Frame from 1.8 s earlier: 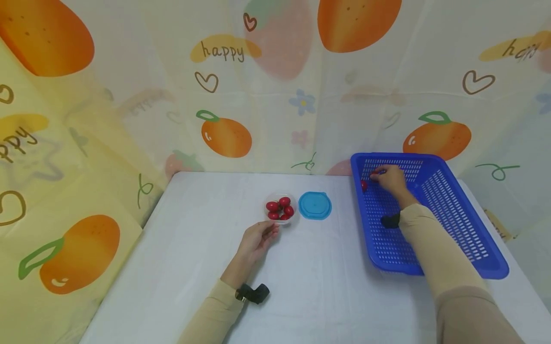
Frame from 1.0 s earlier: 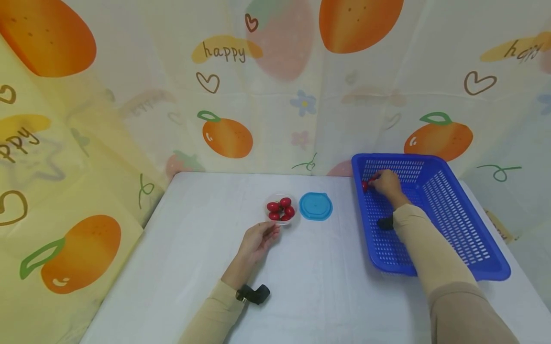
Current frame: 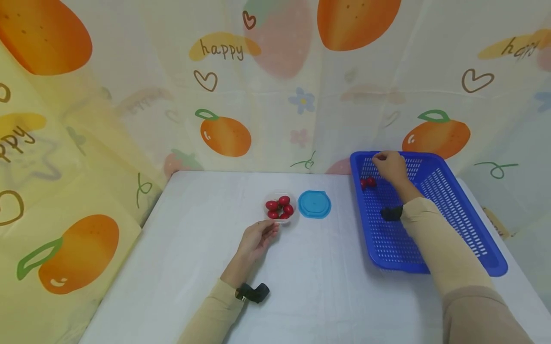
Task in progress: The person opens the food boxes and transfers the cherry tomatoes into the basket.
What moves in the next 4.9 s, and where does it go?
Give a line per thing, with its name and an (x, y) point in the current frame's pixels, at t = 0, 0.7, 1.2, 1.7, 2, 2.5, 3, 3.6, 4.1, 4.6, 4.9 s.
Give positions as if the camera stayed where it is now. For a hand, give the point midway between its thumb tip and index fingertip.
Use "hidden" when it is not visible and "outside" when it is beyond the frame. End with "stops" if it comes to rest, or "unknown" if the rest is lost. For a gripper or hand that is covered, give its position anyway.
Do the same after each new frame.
red cherry tomato: (283, 201) (283, 201) (283, 201) (283, 201) (283, 201) (283, 201) hidden hidden (282, 201) (293, 184) (305, 176)
right hand: (368, 159) (327, 156) (298, 171) (281, 186) (277, 193) (275, 201) (276, 206) (276, 206) (276, 203) (284, 189) (294, 181)

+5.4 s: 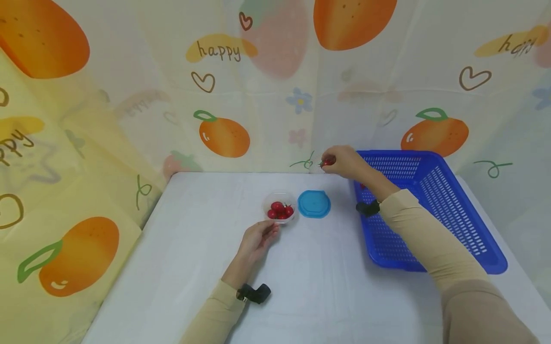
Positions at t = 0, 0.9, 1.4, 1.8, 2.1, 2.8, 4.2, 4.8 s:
red cherry tomato: (329, 160) (373, 160) (385, 169) (381, 179) (382, 179) hidden (383, 182) (383, 182)
right hand: (317, 165) (360, 164) (375, 174) (374, 181) (373, 181) (363, 159) (293, 177) (276, 198)

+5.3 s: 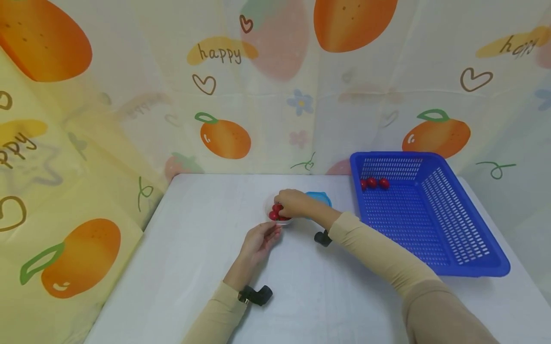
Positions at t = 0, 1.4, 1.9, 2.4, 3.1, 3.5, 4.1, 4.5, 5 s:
red cherry tomato: (281, 208) (305, 172) (357, 156) (385, 174) (373, 189) (373, 194) stops
right hand: (273, 211) (295, 175) (347, 158) (375, 182) (363, 192) (365, 184) (349, 167) (322, 171) (300, 183)

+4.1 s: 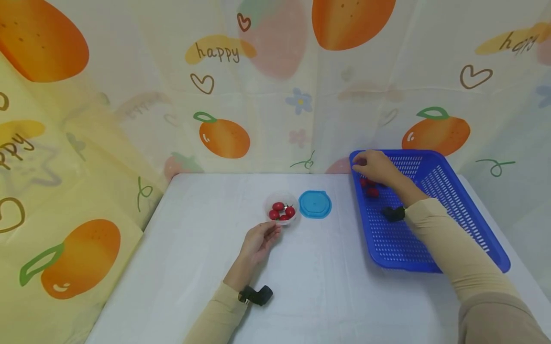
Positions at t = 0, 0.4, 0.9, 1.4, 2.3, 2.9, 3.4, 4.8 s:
right hand: (348, 165) (321, 169) (299, 182) (283, 197) (277, 213) (275, 214) (275, 215) (279, 213)

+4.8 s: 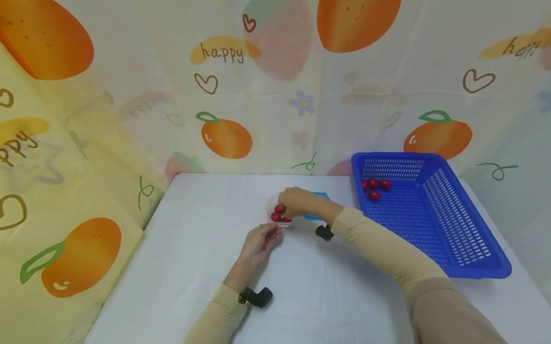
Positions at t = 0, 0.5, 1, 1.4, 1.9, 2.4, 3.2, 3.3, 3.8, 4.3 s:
red cherry tomato: hidden (295, 199) (309, 187) (321, 179) (343, 170) (367, 174) (390, 182) (391, 183) (388, 193) (386, 197)
right hand: (281, 213) (289, 205) (300, 192) (311, 183) (333, 174) (358, 176) (379, 188) (382, 190) (381, 192) (375, 182)

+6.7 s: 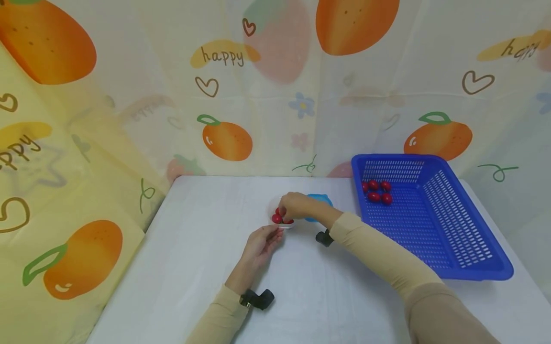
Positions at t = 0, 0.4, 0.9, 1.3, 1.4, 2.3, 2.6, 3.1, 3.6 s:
red cherry tomato: (288, 221) (285, 219) (284, 217) (289, 204) (291, 202) (322, 178) (337, 174) (363, 171) (382, 177)
right hand: (278, 219) (280, 221) (280, 220) (282, 210) (284, 209) (314, 181) (330, 176) (357, 172) (376, 178)

